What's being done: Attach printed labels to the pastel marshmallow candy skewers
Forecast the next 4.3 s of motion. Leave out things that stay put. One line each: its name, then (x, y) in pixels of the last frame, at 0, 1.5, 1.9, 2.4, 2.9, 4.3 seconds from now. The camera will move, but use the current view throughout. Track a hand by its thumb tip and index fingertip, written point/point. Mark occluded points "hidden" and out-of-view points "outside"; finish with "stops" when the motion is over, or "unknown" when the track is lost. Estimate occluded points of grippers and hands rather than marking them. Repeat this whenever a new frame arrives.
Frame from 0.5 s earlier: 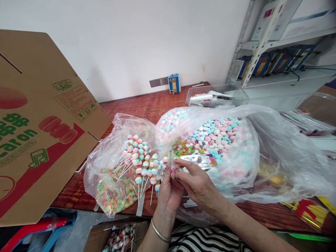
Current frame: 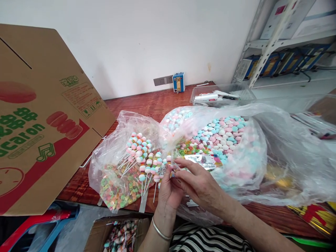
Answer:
clear printed candy wrapper: (167, 170) (142, 166) (155, 162) (157, 162) (162, 160) (169, 158)
pastel marshmallow skewer: hidden (172, 166) (186, 170) (189, 169) (193, 168) (190, 174)
right hand: (181, 179)/(174, 177) (203, 183)/(195, 179) (224, 191)/(213, 183) unknown

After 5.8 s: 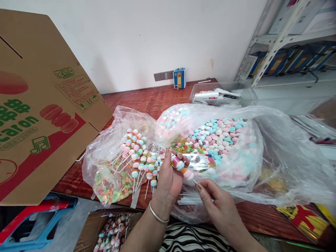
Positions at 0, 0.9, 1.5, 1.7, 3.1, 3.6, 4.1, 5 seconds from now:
clear printed candy wrapper: (164, 155) (169, 150) (167, 152) (173, 158) (174, 156) (174, 157) (178, 155) (184, 151)
pastel marshmallow skewer: (180, 166) (182, 163) (181, 163) (183, 165) (181, 163) (181, 164) (183, 162) (188, 157)
left hand: (170, 148)/(175, 154) (178, 150)/(185, 159) (169, 142)/(171, 144) (177, 145)/(178, 151) (175, 145)/(177, 150) (172, 145)/(174, 147) unknown
right hand: (198, 185)/(197, 191) (197, 178)/(195, 188) (198, 184)/(195, 182) (201, 185)/(197, 180) (196, 183)/(193, 184) (198, 182)/(196, 190) (198, 182)/(194, 179) (204, 181)/(200, 181)

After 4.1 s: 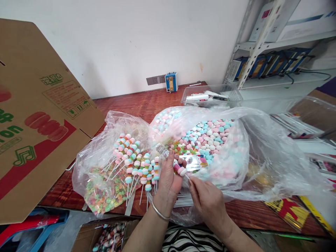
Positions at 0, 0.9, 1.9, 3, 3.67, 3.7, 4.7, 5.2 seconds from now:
clear printed candy wrapper: (170, 158) (176, 154) (178, 153) (181, 149) (178, 152) (178, 153) (180, 147) (178, 149)
pastel marshmallow skewer: (175, 164) (180, 159) (181, 159) (185, 155) (183, 156) (183, 157) (184, 152) (182, 155)
right hand: (191, 183)/(187, 181) (196, 181)/(192, 182) (193, 176)/(190, 175) (201, 178)/(196, 178) (202, 178)/(196, 178) (202, 177)/(196, 178) (201, 168)/(197, 167) (193, 166)/(194, 176)

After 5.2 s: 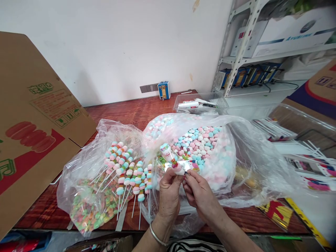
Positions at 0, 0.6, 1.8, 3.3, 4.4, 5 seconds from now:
clear printed candy wrapper: (170, 155) (167, 154) (144, 156) (198, 168) stops
pastel marshmallow skewer: (173, 161) (170, 160) (149, 162) (199, 173) stops
left hand: (183, 174)/(180, 170) (181, 171)/(181, 168) (164, 177)/(160, 176) (207, 187)/(207, 189) stops
right hand: (184, 172)/(186, 181) (183, 176)/(180, 179) (216, 209)/(212, 214) (237, 195)/(233, 196) (235, 205)/(232, 207) (225, 199)/(223, 202)

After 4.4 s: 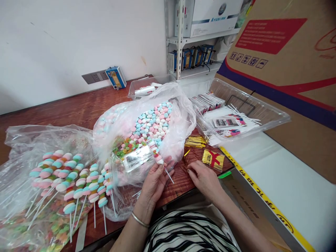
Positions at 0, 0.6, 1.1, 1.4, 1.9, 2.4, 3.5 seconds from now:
clear printed candy wrapper: (154, 150) (155, 151) (156, 151) (169, 150) (181, 153) (174, 150) (160, 142)
pastel marshmallow skewer: (156, 154) (157, 155) (158, 156) (169, 156) (176, 157) (171, 155) (160, 149)
gold twist tie: (186, 154) (185, 156) (188, 162) (180, 168) (166, 162) (166, 166) (162, 163)
left hand: (164, 164)/(165, 166) (164, 165)/(165, 165) (164, 164)/(165, 166) (172, 167)/(172, 172) (165, 170)/(170, 171) (165, 165)/(166, 166) (161, 163)/(162, 167)
right hand: (190, 168)/(188, 171) (183, 167)/(182, 171) (192, 164)/(192, 169) (187, 172)/(187, 179) (169, 170)/(171, 177) (167, 166)/(168, 171) (165, 166)/(162, 164)

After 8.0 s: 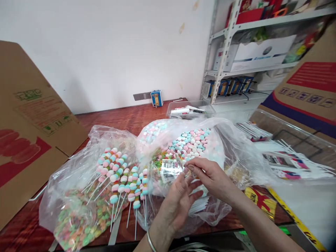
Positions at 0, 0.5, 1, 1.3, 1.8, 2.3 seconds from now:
clear printed candy wrapper: (175, 170) (181, 179) (182, 186) (180, 186) (175, 187) (177, 187)
left hand: (185, 178)/(190, 169) (183, 180)/(180, 174) (184, 181)/(182, 186) (176, 178)/(177, 186) (173, 181)/(172, 184) (181, 181)/(177, 183)
right hand: (190, 166)/(184, 168) (195, 180)/(194, 177) (194, 183)/(199, 195) (202, 180)/(201, 195) (195, 193)/(190, 189) (194, 191)/(193, 196)

